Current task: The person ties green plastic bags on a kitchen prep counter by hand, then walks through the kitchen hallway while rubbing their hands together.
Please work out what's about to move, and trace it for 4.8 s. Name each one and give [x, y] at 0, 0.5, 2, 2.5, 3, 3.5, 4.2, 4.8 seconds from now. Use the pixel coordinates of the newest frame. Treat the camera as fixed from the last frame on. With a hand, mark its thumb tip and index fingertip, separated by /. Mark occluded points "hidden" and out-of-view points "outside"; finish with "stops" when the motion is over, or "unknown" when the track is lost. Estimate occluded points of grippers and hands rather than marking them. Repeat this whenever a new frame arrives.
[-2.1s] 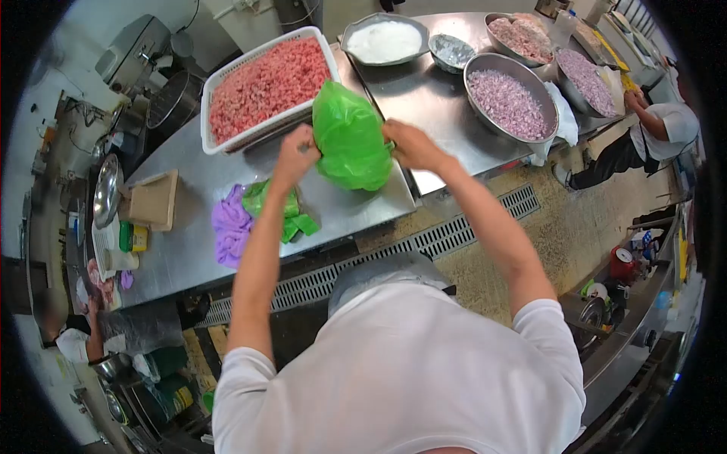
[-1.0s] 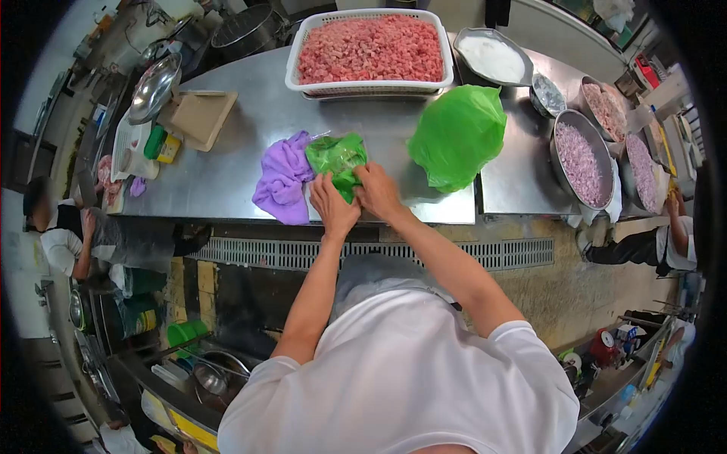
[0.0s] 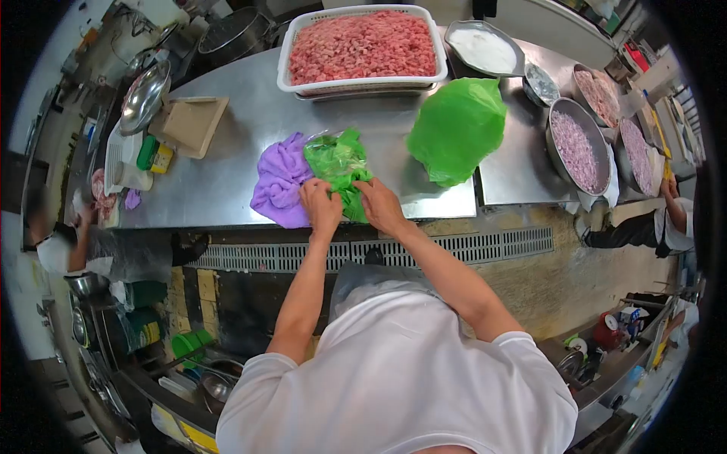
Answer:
green plastic bag: hidden [341, 176] [436, 243] [443, 216] [450, 201] [537, 118] [461, 134] [464, 131]
green plastic bag: hidden [335, 172] [366, 174] [383, 170] [383, 170] [383, 170] [383, 170] [350, 166]
left hand: [334, 194]/[328, 187] [315, 170]/[315, 166] [335, 124]/[326, 115] [435, 187]/[414, 202] [447, 213]/[442, 210] [478, 88]/[469, 84] [412, 128]/[410, 117] [329, 148]/[326, 142]
right hand: [365, 197]/[357, 184] [357, 199]/[349, 178] [457, 221]/[459, 224] [456, 240]/[459, 233] [447, 221]/[457, 226] [581, 165]/[592, 153] [493, 171]/[488, 159] [407, 208]/[408, 197]

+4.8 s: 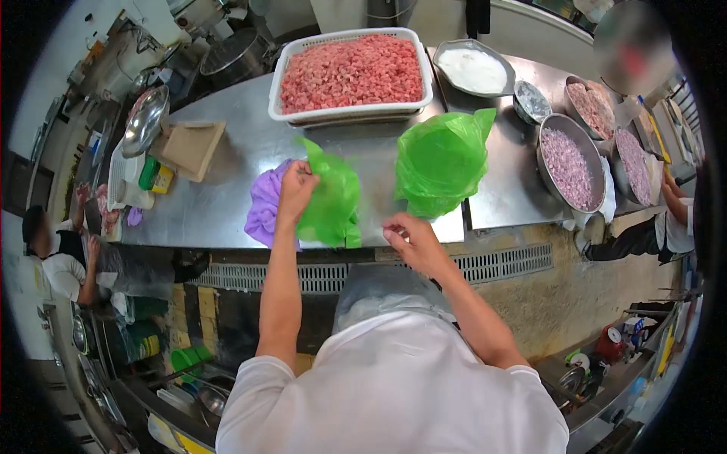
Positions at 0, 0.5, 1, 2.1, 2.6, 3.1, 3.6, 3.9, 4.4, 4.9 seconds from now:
green plastic bag: [329, 197] [360, 218] [437, 241] [439, 164] stops
clear packet of green bags: hidden [328, 192] [328, 192] [328, 192] [328, 192] [324, 185] [328, 176] [337, 183] [360, 202] [360, 202]
bunch of green plastic bags: hidden hidden hidden hidden hidden [333, 205] [317, 195] [318, 173] [380, 208] [416, 229]
left hand: [315, 178]/[312, 172] [310, 163]/[311, 161] [407, 213]/[418, 207] [405, 173]/[406, 157] [339, 226]/[329, 216] [335, 214]/[325, 207] [291, 177]/[294, 179] [269, 143]/[280, 144] [352, 119]/[355, 137] [415, 224]/[416, 221]
right hand: [386, 237]/[388, 226] [376, 204]/[392, 210] [417, 250]/[432, 247] [460, 214]/[456, 200] [393, 255]/[390, 249] [350, 233]/[346, 226] [350, 230]/[346, 223] [349, 227]/[348, 223] [406, 208]/[410, 204] [418, 249]/[423, 253]

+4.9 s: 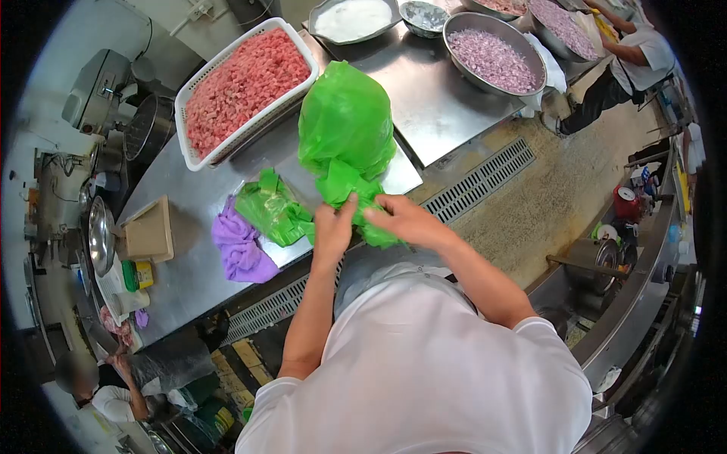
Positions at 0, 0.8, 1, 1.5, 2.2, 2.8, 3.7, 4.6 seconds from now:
bunch of green plastic bags: [357, 201] [378, 207] [387, 202] [374, 182] [314, 103] [328, 173] [359, 185] [333, 196]
green plastic bag: hidden hidden hidden [442, 171] [359, 129] [385, 106] [383, 91] [383, 91]
left hand: [353, 197]/[354, 193] [363, 208]/[359, 197] [373, 199]/[371, 187] [345, 189]/[354, 168] [320, 148]/[318, 109] [328, 167]/[323, 160] [356, 179]/[361, 169] [301, 172]/[305, 153]
right hand: [367, 220]/[377, 220] [399, 203]/[404, 207] [406, 208]/[413, 205] [433, 177]/[445, 175] [396, 137]/[382, 125] [398, 158]/[393, 143] [382, 194]/[386, 185] [471, 56]/[473, 69]

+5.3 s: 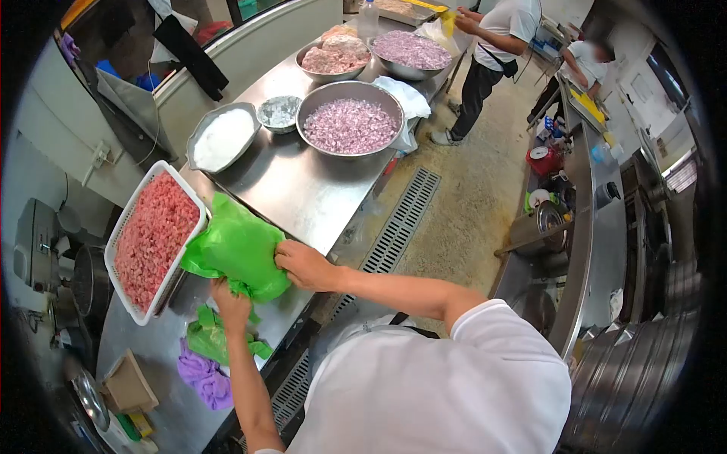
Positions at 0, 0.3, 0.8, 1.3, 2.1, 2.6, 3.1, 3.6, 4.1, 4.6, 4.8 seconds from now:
bunch of green plastic bags: [222, 272] [206, 299] [249, 325] [221, 297] [237, 293] [239, 320] [255, 323] [256, 330] [259, 329] [266, 323] [263, 322]
left hand: [245, 277]/[238, 267] [202, 300]/[204, 285] [241, 333]/[242, 324] [234, 281]/[230, 280] [252, 282]/[246, 276] [234, 322]/[245, 300] [255, 321]/[258, 315] [260, 321]/[260, 317] [262, 323]/[262, 318] [266, 322]/[264, 315] [262, 321]/[258, 312]
right hand: [290, 268]/[284, 261] [291, 233]/[282, 226] [303, 225]/[302, 226] [248, 205]/[248, 214] [271, 237]/[268, 231] [265, 319]/[265, 305] [274, 318]/[287, 307] [272, 316]/[282, 310] [283, 313]/[288, 307] [282, 320]/[296, 312] [285, 313]/[296, 304]

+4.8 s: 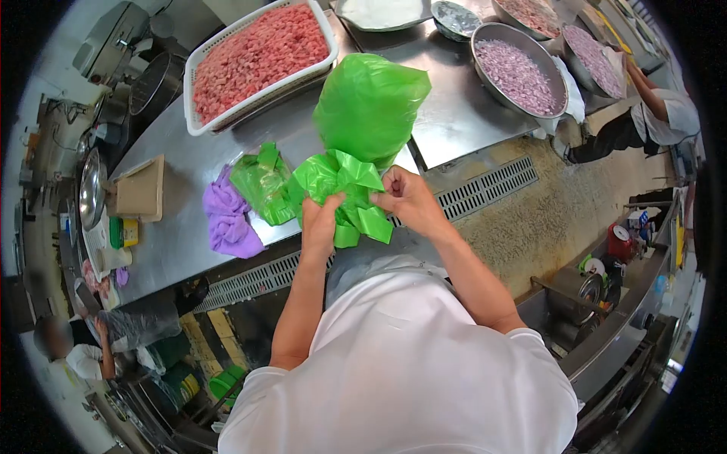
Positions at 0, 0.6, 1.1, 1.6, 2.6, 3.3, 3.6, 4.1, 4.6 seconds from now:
bunch of green plastic bags: [341, 193] [340, 229] [334, 26] [312, 95] [322, 186] [376, 187] [379, 191] [342, 218] [326, 68]
green plastic bag: hidden [399, 180] [385, 102] [373, 110] [369, 102] [369, 102] [369, 102] [369, 102] hidden
green plastic bag: hidden hidden hidden hidden hidden hidden hidden [387, 189] [366, 104]
left hand: [342, 191]/[341, 180] [311, 217]/[336, 173] [347, 104]/[354, 78] [338, 134]/[338, 117] [306, 181]/[318, 171] [359, 170]/[356, 173] [355, 170]/[355, 173] [323, 194]/[358, 174] [331, 111]/[335, 88]
right hand: [372, 197]/[389, 196] [446, 132]/[455, 130] [436, 119]/[430, 106] [395, 162]/[394, 148] [363, 196]/[366, 183] [425, 196]/[421, 196] [419, 200]/[424, 204] [436, 158]/[446, 163] [413, 115]/[412, 106]

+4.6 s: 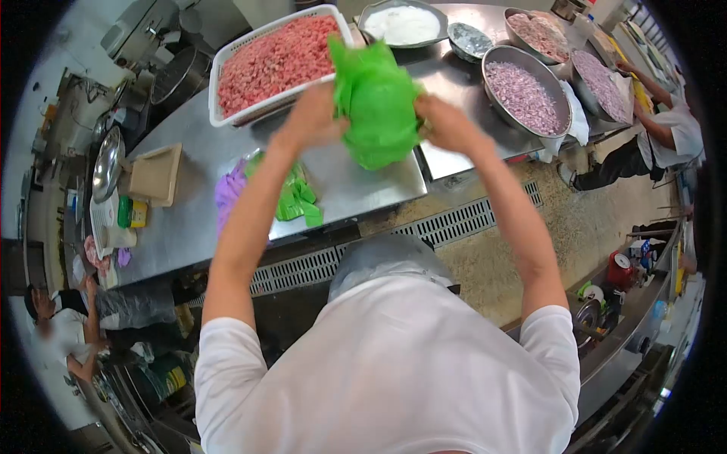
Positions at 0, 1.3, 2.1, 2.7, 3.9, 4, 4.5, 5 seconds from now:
bunch of green plastic bags: [346, 74] [337, 169] [362, 176] [333, 99] hidden hidden hidden hidden
green plastic bag: hidden hidden hidden [402, 99] [386, 103] [386, 103] [386, 103] hidden
green plastic bag: hidden hidden hidden hidden [377, 177] [378, 183] [417, 109] [384, 109]
left hand: [348, 112]/[353, 93] [320, 157]/[340, 150] [349, 171]/[354, 160] [335, 97]/[337, 83] [360, 176]/[381, 182] [369, 183]/[382, 188] [360, 110]/[355, 104] [350, 121]/[343, 105]
right hand: [422, 124]/[421, 115] [401, 174]/[404, 167] [393, 178]/[408, 179] [483, 112]/[498, 98] [381, 195]/[386, 185] [380, 196]/[385, 186] [488, 116]/[501, 113] [427, 147]/[426, 134]

